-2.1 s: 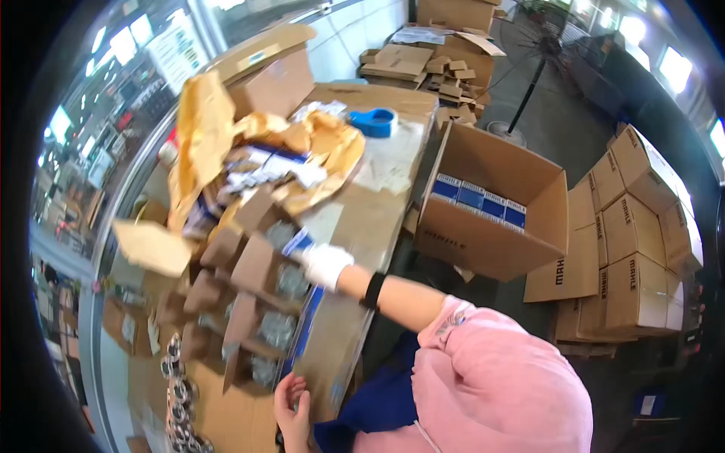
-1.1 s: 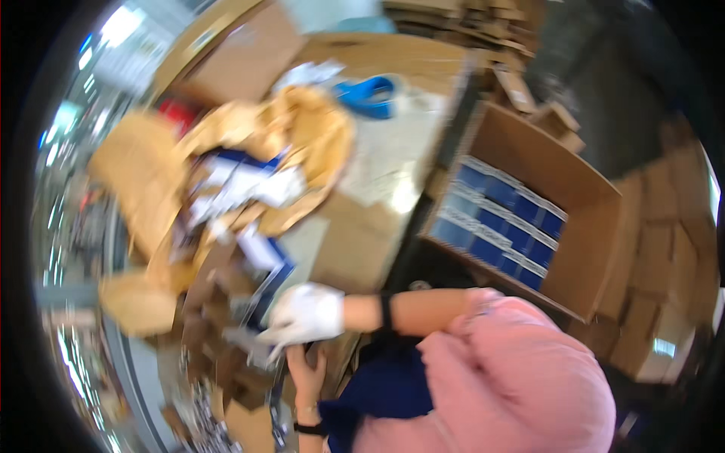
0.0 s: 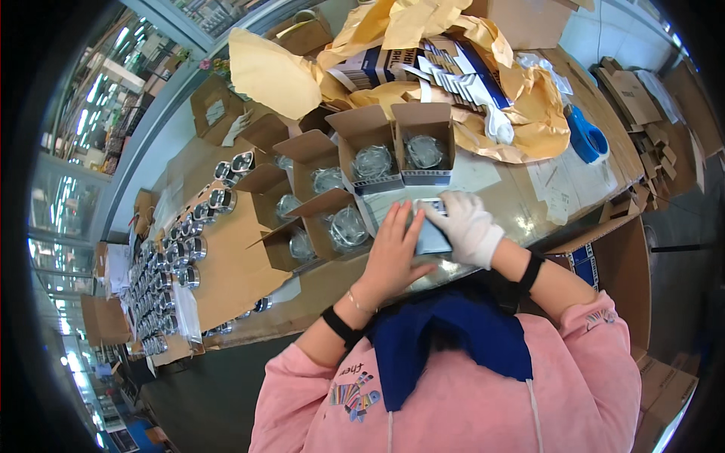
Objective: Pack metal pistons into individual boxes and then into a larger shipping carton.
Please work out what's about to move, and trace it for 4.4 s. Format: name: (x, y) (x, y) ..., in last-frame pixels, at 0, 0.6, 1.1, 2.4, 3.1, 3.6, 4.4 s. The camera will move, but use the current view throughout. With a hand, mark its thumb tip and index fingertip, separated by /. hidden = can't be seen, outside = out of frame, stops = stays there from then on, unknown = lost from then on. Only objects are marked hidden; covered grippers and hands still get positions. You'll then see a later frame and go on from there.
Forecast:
blue MAHLE piston box: (429, 229) (477, 215) (477, 215) (477, 215) (477, 215) (471, 224) (656, 304)
blue MAHLE piston box: (342, 226) (387, 242) (387, 244) (382, 240) (392, 241) (412, 227) (635, 243)
left hand: (426, 269)/(419, 212) (402, 270)/(395, 247) (407, 267)/(395, 235) (371, 232)/(362, 215) (397, 270)/(385, 212) (404, 254)/(398, 198) (411, 243)/(377, 150)
right hand: (446, 249)/(425, 203) (414, 244)/(416, 201) (416, 221)/(416, 193) (406, 228)/(387, 219) (405, 266)/(389, 227) (450, 257)/(429, 200) (598, 287)/(647, 214)

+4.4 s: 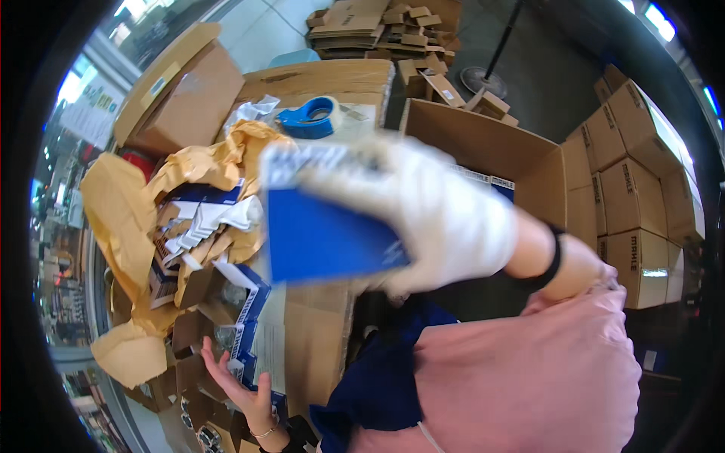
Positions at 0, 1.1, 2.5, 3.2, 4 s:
blue MAHLE piston box: (436, 210) hidden (513, 242) (513, 242) hidden
blue MAHLE piston box: (331, 215) hidden (482, 235) (482, 235) hidden
blue MAHLE piston box: (238, 292) (235, 296) (277, 325) (280, 331) (290, 335)
left hand: (266, 377)/(198, 349) (264, 312)/(250, 297) (323, 348)/(282, 326) (294, 353)/(249, 323) (330, 343)/(274, 310)
right hand: (376, 268)/(310, 174) (397, 239)/(380, 217) (306, 349)/(285, 318) (306, 355)/(286, 338) (328, 333)/(277, 313)

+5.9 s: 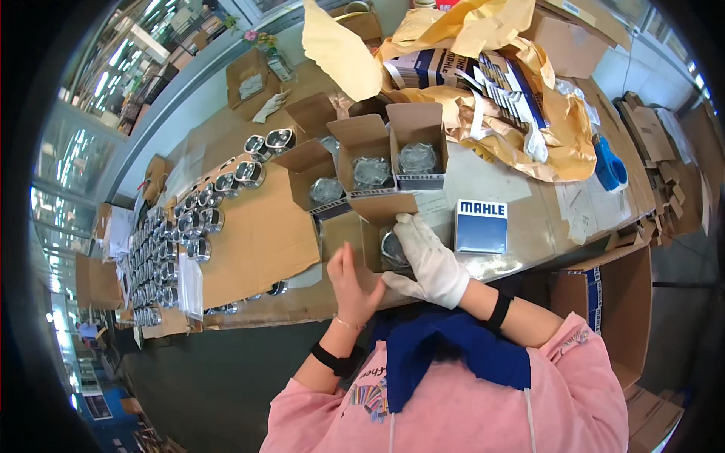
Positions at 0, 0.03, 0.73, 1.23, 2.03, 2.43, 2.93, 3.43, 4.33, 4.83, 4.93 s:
blue MAHLE piston box: (481, 226) (481, 226) (481, 226) (481, 226) (537, 220) stops
blue MAHLE piston box: (387, 240) (389, 239) (394, 243) (402, 245) (481, 209) (495, 197) stops
blue MAHLE piston box: (369, 168) (369, 168) (369, 168) (369, 168) (365, 185) (382, 232) (380, 227) (377, 234) (393, 229) (448, 198) (448, 198)
blue MAHLE piston box: (322, 186) (322, 186) (322, 186) (322, 186) (322, 186) (322, 186) (322, 186) (322, 186) (320, 187) (377, 232) (379, 235)
left hand: (387, 280)/(367, 243) (377, 278)/(350, 239) (383, 283)/(395, 256) (395, 277)/(398, 228) (382, 218)/(386, 212) (393, 274)/(374, 230) (394, 267)/(364, 228) (374, 274)/(374, 244) (374, 229)/(350, 193) (395, 275)/(400, 252) (376, 272)/(359, 239)
right hand: (394, 269)/(404, 222) (390, 277)/(401, 226) (418, 239)/(408, 233) (406, 275)/(400, 223) (483, 237)/(482, 191) (402, 286)/(403, 238) (376, 242)/(382, 198) (395, 249)/(394, 238) (409, 254)/(385, 215) (407, 270)/(404, 224) (390, 263)/(399, 214)

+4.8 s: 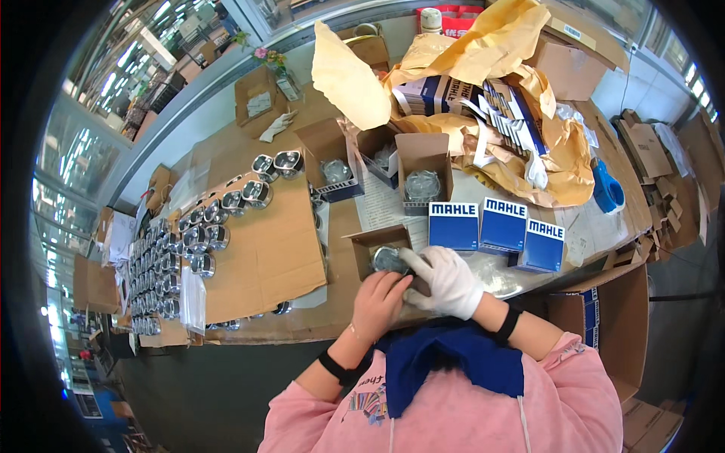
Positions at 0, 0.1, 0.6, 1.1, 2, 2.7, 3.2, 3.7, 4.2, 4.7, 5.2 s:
blue MAHLE piston box: (542, 246) (542, 246) (542, 246) (542, 246) (551, 242) (610, 260) (649, 366) (600, 368) (612, 382) hidden hidden
blue MAHLE piston box: (503, 225) (503, 225) (503, 225) (503, 225) (506, 227) (565, 231) (638, 329) (580, 349) (574, 355) hidden hidden
blue MAHLE piston box: (453, 225) (453, 225) (453, 225) (453, 225) (452, 230) (455, 248) (505, 253) (647, 333) (581, 328) hidden hidden
blue MAHLE piston box: (386, 258) (388, 261) (382, 254) (392, 263) (400, 236) (416, 232) (461, 231) (658, 299) (582, 298) hidden hidden
blue MAHLE piston box: (424, 182) (424, 182) (424, 182) (424, 182) (424, 182) (424, 182) (424, 182) (424, 182) (424, 182) (424, 182) (432, 210)
left hand: (400, 298)/(406, 277) (382, 295)/(368, 263) (391, 296)/(393, 262) (382, 283)/(380, 243) (420, 265)/(426, 208) (404, 264)/(421, 209) (437, 264)/(461, 201) (621, 323)/(654, 324) (549, 309)/(573, 316) (540, 265)/(550, 255) (405, 223)/(403, 190)
right hand: (413, 294)/(411, 250) (397, 287)/(406, 240) (405, 260)/(402, 249) (406, 298)/(404, 275) (512, 268)/(509, 213) (549, 257)/(567, 209) (623, 349)/(649, 324) (588, 368)/(593, 359) (586, 436)/(602, 433) (554, 329)/(560, 317) (470, 213)/(469, 195)

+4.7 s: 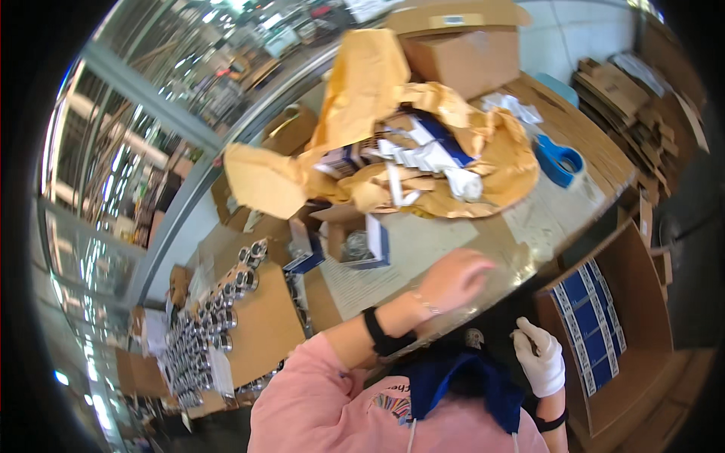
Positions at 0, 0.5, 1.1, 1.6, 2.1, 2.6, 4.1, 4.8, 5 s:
blue MAHLE piston box: (357, 242) (369, 260) (389, 292) (384, 296) (377, 294) (433, 268) (433, 268) (435, 272) (453, 264)
blue MAHLE piston box: (324, 227) (324, 227) (324, 227) (324, 227) (324, 227) (365, 276) (379, 291) (390, 281) (407, 264)
blue MAHLE piston box: (298, 247) (298, 247) (298, 247) (298, 247) (298, 247) (298, 247) (298, 247) (298, 247) (316, 262)
left hand: (482, 281)/(490, 267) (364, 273)/(354, 246) (408, 319)/(377, 276) (393, 316)/(387, 267) (389, 287)/(362, 246) (393, 278)/(390, 264) (388, 319)/(384, 269) (322, 256)/(306, 240) (342, 275)/(340, 275)
right hand: (520, 338)/(523, 325) (388, 256)/(385, 241) (398, 279)/(387, 262) (393, 318)/(384, 279) (393, 311)/(373, 274) (395, 290)/(387, 265) (394, 315)/(382, 280) (410, 303)/(390, 266) (423, 285)/(414, 242)

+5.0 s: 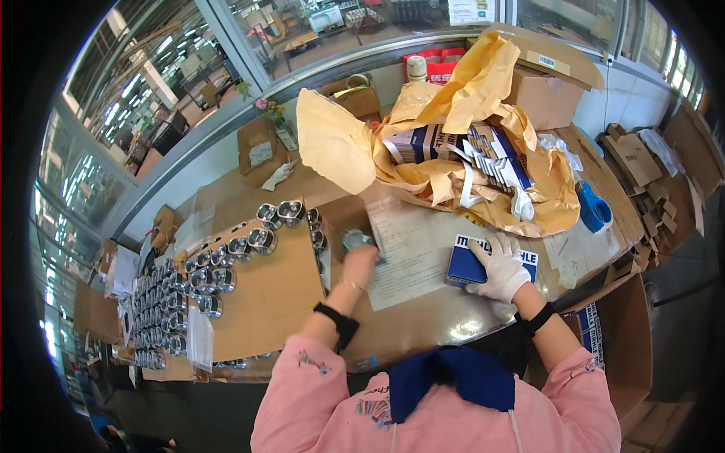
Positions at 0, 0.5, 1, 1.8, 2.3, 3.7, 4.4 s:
blue MAHLE piston box: (517, 270) (516, 268) (516, 268) (516, 268) hidden (677, 334) hidden
blue MAHLE piston box: (468, 262) (476, 258) (476, 258) (476, 258) hidden (684, 312) (610, 344)
blue MAHLE piston box: (353, 238) (408, 279) (416, 289) (430, 287) (426, 271) (634, 303) (607, 337)
left hand: (377, 259)/(374, 258) (422, 321)/(404, 280) (424, 322)/(431, 293) (436, 322)/(423, 275) (454, 291)/(443, 244) (598, 323)/(643, 270) (590, 360)/(598, 354)
right hand: (471, 286)/(474, 243) (410, 306)/(413, 280) (428, 270)/(422, 262) (441, 311)/(423, 269) (503, 278)/(491, 240) (659, 348)/(693, 307) (596, 352)/(602, 339)

